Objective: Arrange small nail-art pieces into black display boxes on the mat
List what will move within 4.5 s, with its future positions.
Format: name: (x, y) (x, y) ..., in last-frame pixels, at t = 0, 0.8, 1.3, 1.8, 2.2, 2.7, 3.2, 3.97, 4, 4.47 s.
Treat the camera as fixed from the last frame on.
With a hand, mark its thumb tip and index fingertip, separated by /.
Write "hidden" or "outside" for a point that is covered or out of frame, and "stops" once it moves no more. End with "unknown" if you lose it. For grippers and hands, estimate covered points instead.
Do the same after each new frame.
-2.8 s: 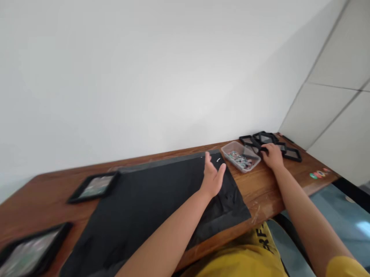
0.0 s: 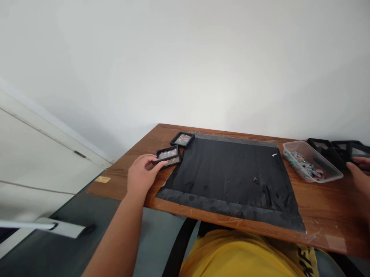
black hinged display box with nail pieces: (168, 157) (176, 146) (228, 165) (228, 167) (229, 163) (231, 167) stops
left hand: (164, 158)/(157, 161) (170, 146)/(163, 149) (227, 163)/(219, 165) (230, 154)/(224, 155) (230, 146)/(225, 150) (231, 152)/(228, 153) (232, 151)/(227, 152) (229, 159)/(229, 156) stops
right hand: (346, 163)/(352, 162) (343, 155)/(353, 158) (235, 179)/(235, 175) (236, 180)/(235, 182) (236, 178)/(235, 170) (237, 173)/(236, 164) (233, 174)/(234, 165) (233, 177)/(233, 165) stops

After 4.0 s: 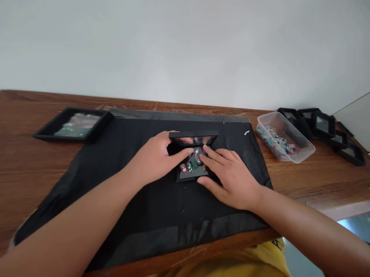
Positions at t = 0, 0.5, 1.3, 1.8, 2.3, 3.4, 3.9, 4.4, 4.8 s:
left hand: (189, 148)/(190, 143) (189, 146)/(189, 144) (181, 151)/(186, 131) (183, 147)/(184, 130) (184, 148)/(185, 133) (188, 146)/(188, 140) (187, 144)/(190, 140) (189, 145)/(191, 139) (188, 144)/(189, 141)
right hand: (195, 179)/(195, 157) (194, 183)/(197, 155) (202, 204)/(208, 147) (198, 207)/(204, 152) (198, 207)/(206, 150) (199, 207)/(202, 155) (199, 205)/(202, 154) (193, 203)/(198, 150) (195, 205)/(197, 151)

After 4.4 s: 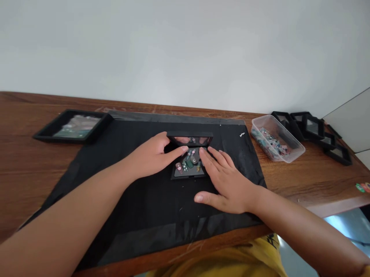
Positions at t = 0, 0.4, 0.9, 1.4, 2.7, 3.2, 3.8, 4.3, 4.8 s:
left hand: (187, 146)/(188, 141) (185, 145)/(186, 143) (185, 144)/(186, 141) (183, 156)/(185, 134) (182, 162)/(183, 138) (186, 159)/(186, 140) (187, 160)/(184, 134) (186, 161)/(184, 140) (182, 159)/(182, 144)
right hand: (190, 201)/(195, 152) (192, 203)/(195, 152) (190, 199)/(196, 152) (198, 197)/(197, 152) (181, 211)/(189, 163) (181, 213)/(188, 165) (198, 191)/(196, 164) (199, 193)/(196, 174) (199, 194)/(199, 177)

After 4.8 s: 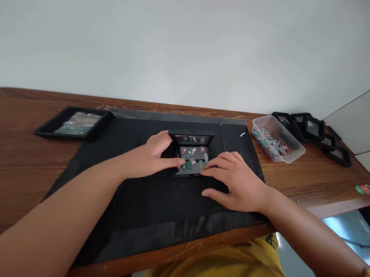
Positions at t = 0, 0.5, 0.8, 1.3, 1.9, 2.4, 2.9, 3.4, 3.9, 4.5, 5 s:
pink decorated press-on nail: (164, 172) (164, 172) (164, 172) (164, 172) (164, 172) (164, 172) (164, 172) (163, 169) (166, 170) (177, 161) (177, 162)
left hand: (182, 158)/(183, 144) (185, 158)/(186, 141) (183, 160)/(186, 138) (180, 160)/(187, 138) (184, 160)/(186, 140) (179, 158)/(188, 140) (170, 162)/(171, 135) (169, 171)/(154, 168) (163, 168)/(157, 172) (171, 155)/(175, 161) (169, 155)/(172, 163)
right hand: (199, 193)/(199, 176) (196, 196)/(195, 170) (188, 206)/(187, 166) (186, 207)/(190, 166) (178, 209)/(191, 165) (182, 204)/(188, 161) (184, 205)/(190, 158) (199, 188)/(203, 158) (198, 187)/(205, 172) (199, 188)/(203, 165) (202, 182)/(205, 159)

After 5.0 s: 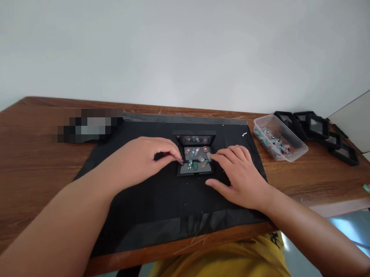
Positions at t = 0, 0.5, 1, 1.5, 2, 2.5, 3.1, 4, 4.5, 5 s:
pink decorated press-on nail: (181, 162) (172, 152) (164, 152) hidden hidden hidden hidden hidden hidden hidden
left hand: (174, 155)/(177, 163) (167, 149)/(168, 154) (167, 153)/(170, 152) (208, 179)/(206, 156) (209, 178)/(206, 158) (207, 172)/(203, 155) (208, 173)/(206, 159) (203, 165)/(201, 160) (189, 155)/(187, 149) (192, 158)/(191, 152)
right hand: (205, 180)/(208, 158) (202, 188)/(205, 169) (200, 189)/(204, 163) (200, 190)/(203, 164) (199, 196)/(203, 166) (202, 193)/(205, 165) (204, 193)/(204, 166) (205, 187)/(205, 160) (198, 183)/(201, 158) (196, 182)/(205, 158)

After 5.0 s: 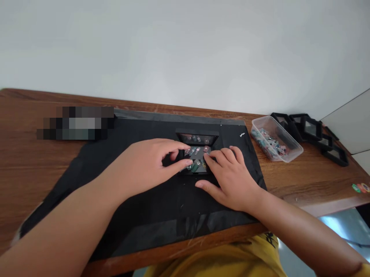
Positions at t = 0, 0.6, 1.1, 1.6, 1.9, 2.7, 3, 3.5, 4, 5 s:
left hand: (190, 158)/(188, 151) (199, 170)/(198, 167) (198, 170)/(199, 159) (190, 168)/(190, 154) (193, 174)/(196, 165) (183, 165)/(182, 158) (188, 162)/(190, 155) (201, 161)/(201, 148) (196, 159)/(195, 152) (185, 159)/(188, 151)
right hand: (194, 183)/(202, 158) (197, 183)/(202, 160) (197, 187)/(201, 161) (200, 183)/(203, 160) (206, 172)/(205, 157) (202, 184)/(207, 163) (201, 182)/(203, 157) (195, 186)/(198, 158) (195, 184)/(196, 159) (184, 182)/(193, 153)

